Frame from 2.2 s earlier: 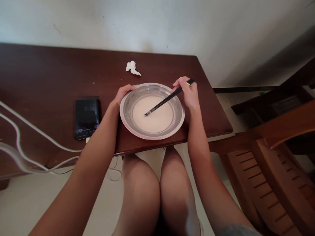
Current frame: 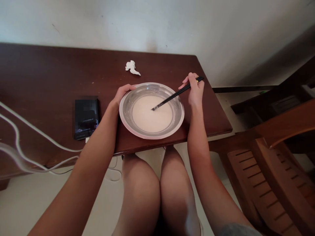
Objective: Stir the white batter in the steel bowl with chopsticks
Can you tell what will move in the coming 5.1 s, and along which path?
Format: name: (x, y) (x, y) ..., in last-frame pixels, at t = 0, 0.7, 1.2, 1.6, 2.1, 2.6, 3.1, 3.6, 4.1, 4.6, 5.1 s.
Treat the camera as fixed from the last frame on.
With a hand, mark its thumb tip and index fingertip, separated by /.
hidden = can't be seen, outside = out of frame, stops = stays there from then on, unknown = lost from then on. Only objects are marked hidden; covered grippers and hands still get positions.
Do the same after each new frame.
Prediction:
pair of black chopsticks: (178, 94) (173, 92) (176, 95) (177, 94) (171, 98) (170, 94) (175, 91) (178, 96) (170, 98) (171, 93) (177, 93)
right hand: (193, 72)/(181, 83) (188, 74)/(178, 82) (191, 74)/(179, 84) (193, 74)/(181, 84) (186, 75)/(177, 84) (185, 75)/(176, 83) (192, 74)/(180, 83) (193, 75)/(182, 85) (186, 77)/(178, 86) (188, 75)/(179, 86) (195, 73)/(182, 83)

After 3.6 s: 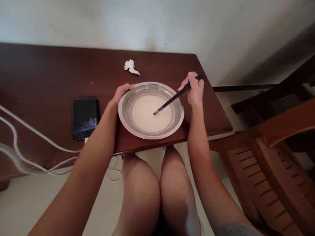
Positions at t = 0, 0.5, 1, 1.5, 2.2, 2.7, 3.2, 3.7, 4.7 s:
pair of black chopsticks: (178, 95) (170, 98) (170, 92) (177, 92) (172, 91) (177, 94) (171, 96) (170, 92) (170, 97)
right hand: (193, 74)/(181, 84) (186, 75)/(177, 85) (187, 74)/(178, 85) (195, 72)/(182, 82) (190, 72)/(179, 83) (193, 72)/(180, 83) (188, 72)/(178, 84) stops

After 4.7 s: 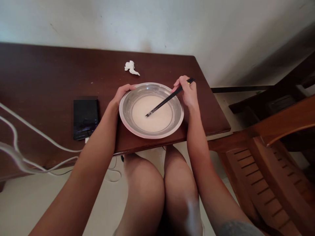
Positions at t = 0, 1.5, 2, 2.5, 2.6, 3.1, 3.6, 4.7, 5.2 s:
pair of black chopsticks: (170, 97) (171, 98) (171, 93) (176, 94) (172, 98) (169, 96) (177, 94) (173, 93) (174, 97)

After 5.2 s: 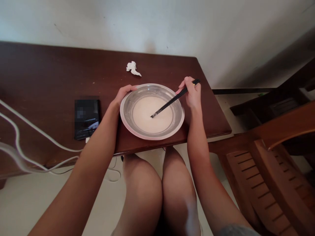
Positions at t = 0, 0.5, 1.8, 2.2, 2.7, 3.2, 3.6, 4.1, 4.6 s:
pair of black chopsticks: (175, 98) (169, 99) (177, 96) (176, 97) (169, 100) (171, 95) (173, 94) (176, 97) (169, 100)

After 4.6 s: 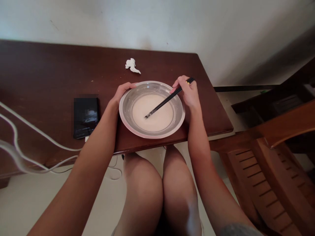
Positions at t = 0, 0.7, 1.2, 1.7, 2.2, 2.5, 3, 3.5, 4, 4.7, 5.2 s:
pair of black chopsticks: (169, 98) (174, 96) (168, 97) (173, 91) (176, 94) (175, 92) (173, 97) (168, 96) (173, 91) (169, 96) (175, 91)
right hand: (184, 75)/(177, 86) (186, 73)/(178, 84) (185, 74)/(175, 84) (188, 72)/(178, 81) (189, 73)/(179, 83) (190, 72)/(179, 82) (186, 74)/(177, 85) (183, 75)/(175, 84) (188, 73)/(178, 82) (184, 74)/(175, 82) (190, 72)/(180, 82)

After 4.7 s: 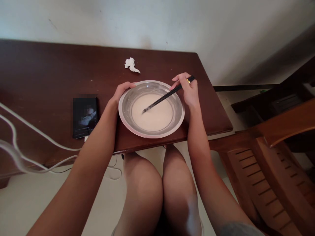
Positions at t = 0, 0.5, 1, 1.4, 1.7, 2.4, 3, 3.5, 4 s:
pair of black chopsticks: (168, 95) (175, 91) (173, 96) (171, 97) (175, 93) (173, 92) (168, 98) (170, 93) (177, 94)
right hand: (184, 73)/(175, 82) (190, 71)/(179, 81) (185, 72)/(177, 84) (183, 72)/(177, 85) (187, 70)/(180, 83) (186, 71)/(179, 82) (181, 74)/(175, 85) (184, 72)/(177, 83) (188, 70)/(180, 83)

